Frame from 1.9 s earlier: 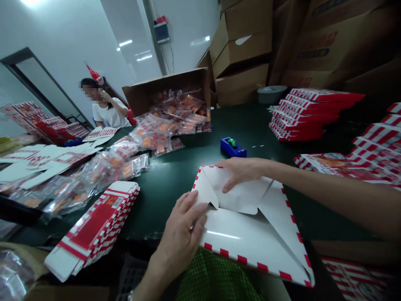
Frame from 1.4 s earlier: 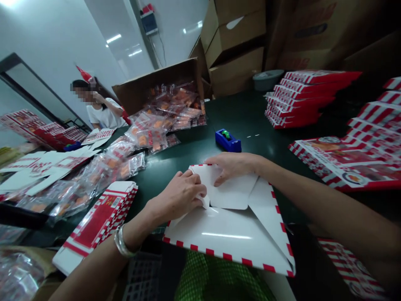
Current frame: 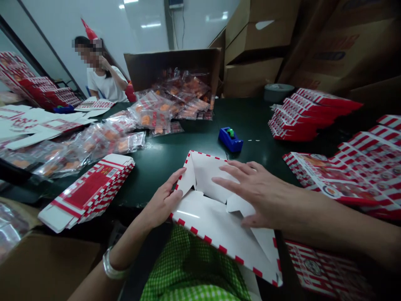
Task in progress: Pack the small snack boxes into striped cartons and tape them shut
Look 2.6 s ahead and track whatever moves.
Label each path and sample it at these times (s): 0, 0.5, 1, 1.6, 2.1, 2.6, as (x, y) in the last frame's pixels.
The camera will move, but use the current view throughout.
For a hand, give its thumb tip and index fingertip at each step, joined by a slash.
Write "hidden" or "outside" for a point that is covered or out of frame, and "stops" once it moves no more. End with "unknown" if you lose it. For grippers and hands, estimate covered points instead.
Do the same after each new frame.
striped carton with white lid: (224, 213) (226, 203) (229, 203) (223, 199) (227, 219) (208, 85)
left hand: (180, 191)/(184, 170) (187, 197)/(196, 186) (193, 204)/(200, 193) (206, 228)/(218, 218) (184, 191)/(187, 180) (156, 136)/(121, 77)
right hand: (237, 212)/(212, 176) (230, 199)/(210, 172) (225, 186)/(213, 170) (223, 186)/(212, 163) (259, 176)/(249, 175) unknown

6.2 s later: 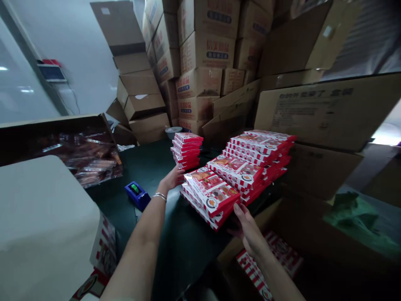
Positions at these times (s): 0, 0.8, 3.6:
bunch of red-and-white snack boxes: (210, 192) (191, 217) (157, 277)
left hand: (180, 164)/(186, 172) (165, 249)/(161, 237) (141, 256)/(148, 258)
right hand: (232, 201)/(234, 199) (206, 197)/(207, 192) unknown

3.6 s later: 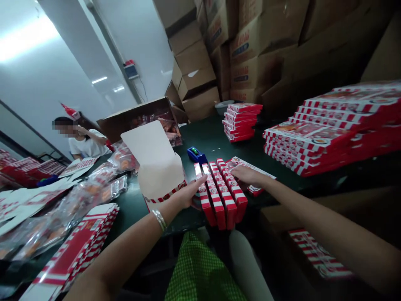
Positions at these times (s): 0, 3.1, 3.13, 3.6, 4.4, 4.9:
bunch of red-and-white snack boxes: (219, 194) (216, 192) (217, 191) (218, 186) (218, 178) (224, 164)
left hand: (210, 178)/(212, 186) (215, 192)/(210, 160) (215, 190)/(208, 160) (204, 194)/(200, 175) (187, 201)/(187, 180) (164, 193)/(167, 182)

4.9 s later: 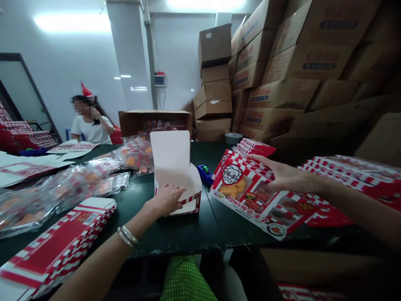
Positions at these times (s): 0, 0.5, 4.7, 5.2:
striped carton with white lid: (177, 186) (174, 194) hidden (185, 198)
bunch of red-and-white snack boxes: (260, 192) (234, 176) hidden (186, 209)
left hand: (182, 203)/(185, 192) (167, 213)/(172, 218) unknown
right hand: (258, 189)/(247, 156) (231, 168)/(219, 139) (313, 174)/(319, 181) unknown

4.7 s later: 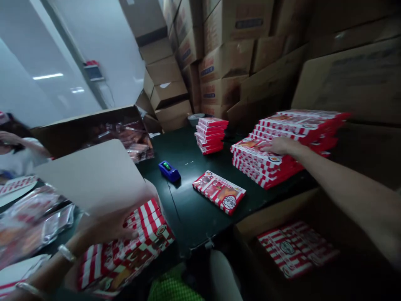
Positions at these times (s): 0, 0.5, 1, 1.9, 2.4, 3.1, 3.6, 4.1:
single red-and-white snack box: (219, 191) (219, 191) (219, 191) (215, 205) hidden hidden hidden hidden
bunch of red-and-white snack boxes: (258, 156) (254, 157) (251, 159) (212, 190) (206, 192) (209, 190) (207, 197) (230, 201)

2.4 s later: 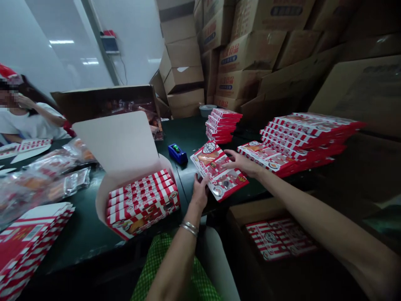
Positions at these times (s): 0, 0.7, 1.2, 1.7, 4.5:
striped carton with white lid: (135, 191) (135, 191) (135, 191) (135, 191) (158, 185)
bunch of red-and-white snack boxes: (218, 171) (222, 168) (218, 174) (243, 177) (158, 173)
right hand: (220, 165)/(222, 152) (233, 183)/(226, 181) (247, 183)/(250, 187) (255, 179)/(245, 157) (157, 180)/(145, 162)

